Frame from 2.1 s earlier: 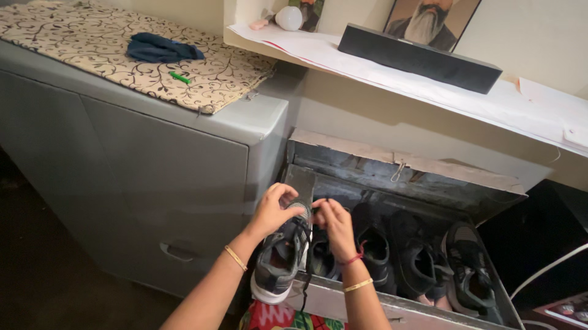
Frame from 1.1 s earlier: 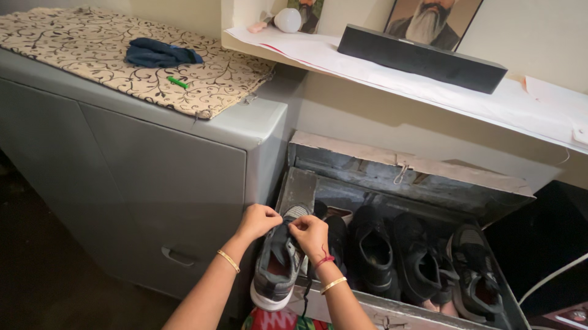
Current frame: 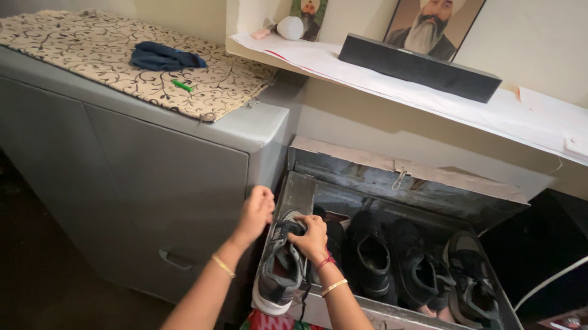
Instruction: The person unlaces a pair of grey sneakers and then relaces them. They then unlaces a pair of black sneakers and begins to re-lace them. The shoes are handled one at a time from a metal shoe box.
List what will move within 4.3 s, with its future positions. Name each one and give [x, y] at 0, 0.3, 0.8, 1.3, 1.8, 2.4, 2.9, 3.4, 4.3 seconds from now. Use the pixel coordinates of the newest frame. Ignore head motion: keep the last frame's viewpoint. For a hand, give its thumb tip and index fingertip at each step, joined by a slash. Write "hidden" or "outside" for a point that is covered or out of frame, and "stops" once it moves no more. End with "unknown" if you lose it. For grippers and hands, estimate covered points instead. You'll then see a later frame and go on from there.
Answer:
grey sneaker with white sole: [281, 262] [280, 261] [283, 260] [282, 260] [286, 259] [293, 257] [295, 262] [298, 261] [300, 260]
black shoelace: [285, 225] [254, 218] [243, 227] [286, 234] [278, 232] [265, 230] [289, 234] [294, 229] [295, 227]
left hand: [269, 196]/[270, 199] [189, 187]/[191, 188] [88, 210]/[87, 214] [276, 225]/[270, 218] [268, 229]/[261, 232] [246, 232]/[239, 234] [290, 222]/[291, 220] [293, 225]/[289, 227] [292, 224]/[288, 224]
right hand: [290, 236]/[297, 220] [289, 235]/[296, 218] [290, 233]/[296, 217] [316, 231]/[311, 227] [299, 250]/[303, 238] [314, 244]/[315, 235] [301, 231]/[304, 226] [308, 230]/[303, 227] [310, 232]/[302, 226]

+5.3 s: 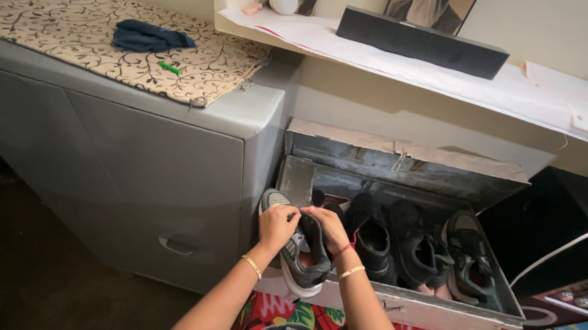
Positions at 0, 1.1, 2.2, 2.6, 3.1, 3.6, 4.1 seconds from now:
black shoelace: [300, 215] [363, 245] [302, 222] [317, 212] [346, 213] [302, 221] [287, 219]
left hand: [300, 214]/[296, 212] [303, 229]/[291, 200] [298, 230]/[293, 213] [298, 232]/[295, 212] [297, 231]/[294, 210] [298, 236]/[273, 206] [285, 231]/[271, 214]
right hand: [312, 209]/[303, 212] [488, 271]/[486, 269] [307, 226]/[307, 225] [352, 211]/[343, 214] [429, 204]/[424, 208] [344, 209]/[340, 194] [289, 213]/[296, 218]

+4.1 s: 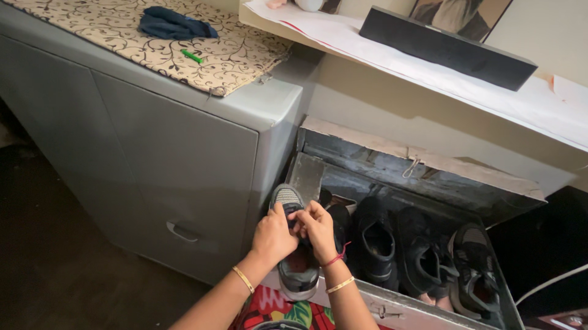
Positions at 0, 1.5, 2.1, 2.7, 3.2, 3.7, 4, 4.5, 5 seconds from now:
black shoelace: [295, 217] [287, 220] [288, 218] [274, 218] [286, 218] [292, 219] [290, 220] [303, 212] [298, 233]
left hand: [292, 229]/[279, 211] [277, 219]/[276, 213] [284, 217]/[281, 215] [219, 197]/[220, 199] [240, 220]/[236, 218] [283, 221]/[279, 221] [281, 221]/[276, 223] [294, 224]/[300, 207] [280, 207]/[280, 198]
right hand: [298, 211]/[303, 217] [290, 219]/[291, 220] [291, 219]/[302, 212] [301, 226]/[317, 199] [301, 228]/[318, 200] [311, 242]/[319, 224] [314, 243]/[319, 224] [281, 253]/[287, 223] [317, 252]/[307, 246]

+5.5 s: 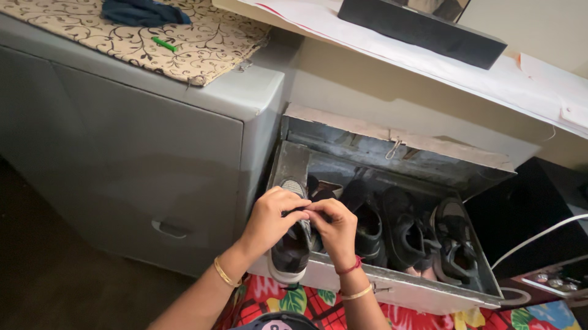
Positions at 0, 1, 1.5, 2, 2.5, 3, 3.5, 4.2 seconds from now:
black shoelace: [304, 211] [299, 210] [302, 211] [303, 209] [325, 211] [344, 244] [314, 252] [307, 216]
left hand: [305, 213]/[306, 201] [294, 211]/[293, 212] [298, 211]/[296, 212] [301, 212]/[299, 209] [291, 219]/[277, 187] [281, 218]/[280, 191] [285, 221]/[302, 217] [285, 221]/[299, 216]
right hand: [308, 210]/[311, 207] [311, 222]/[306, 210] [309, 222]/[304, 209] [306, 211]/[304, 212] [369, 213]/[362, 211] [407, 258]/[402, 261] [322, 282]/[320, 289] [326, 210]/[320, 216]

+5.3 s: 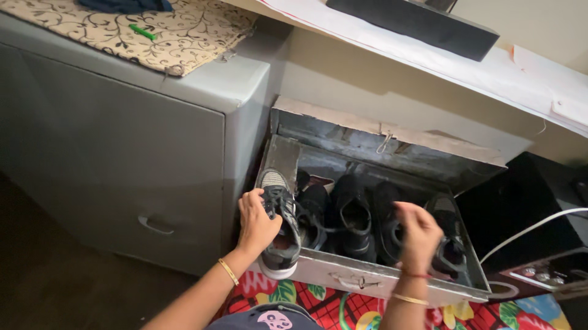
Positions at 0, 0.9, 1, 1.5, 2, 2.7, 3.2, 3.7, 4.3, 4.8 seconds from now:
black shoelace: [317, 224] [276, 203] [279, 204] [288, 204] [301, 196] [327, 206] [278, 202] [266, 205] stops
left hand: [275, 212]/[262, 190] [266, 207]/[260, 208] [266, 206]/[260, 208] [269, 207]/[260, 209] [268, 207]/[257, 211] [257, 205]/[253, 206] [258, 206]/[254, 208] [257, 205]/[258, 208] [262, 202]/[259, 203] [223, 183]/[228, 188]
right hand: [405, 207]/[402, 206] [285, 206]/[279, 207] [293, 208]/[283, 209] [304, 212]/[306, 207] [337, 192]/[333, 190] [423, 200]/[425, 189] [289, 201]/[285, 193] [270, 207]/[272, 206] [270, 206]/[278, 197] [279, 214]/[290, 187]

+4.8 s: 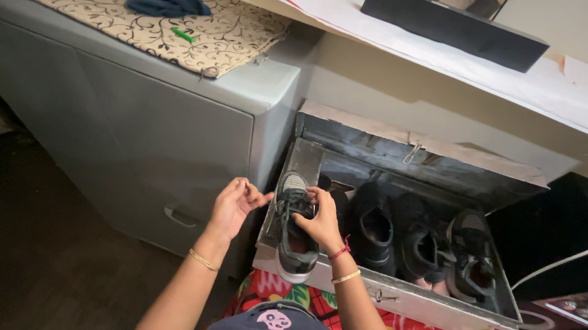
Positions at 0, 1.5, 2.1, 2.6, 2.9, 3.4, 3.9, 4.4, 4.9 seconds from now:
black shoelace: [284, 203] [289, 209] [302, 210] [304, 204] [309, 189] [301, 204] [308, 211] [309, 213] [301, 209]
left hand: [242, 182]/[247, 188] [234, 235]/[226, 245] [294, 220]/[299, 218] [301, 211]/[302, 208] [312, 197]/[317, 194] [298, 191]/[283, 195] [305, 212]/[306, 206] [309, 217]/[308, 212] [298, 209]/[296, 208]
right hand: [295, 217]/[308, 190] [319, 207]/[315, 204] [311, 217]/[315, 214] [324, 210]/[325, 208] [294, 219]/[294, 212] [321, 213]/[314, 206] [312, 214]/[312, 210] [313, 215]/[316, 208] [308, 224]/[314, 212]

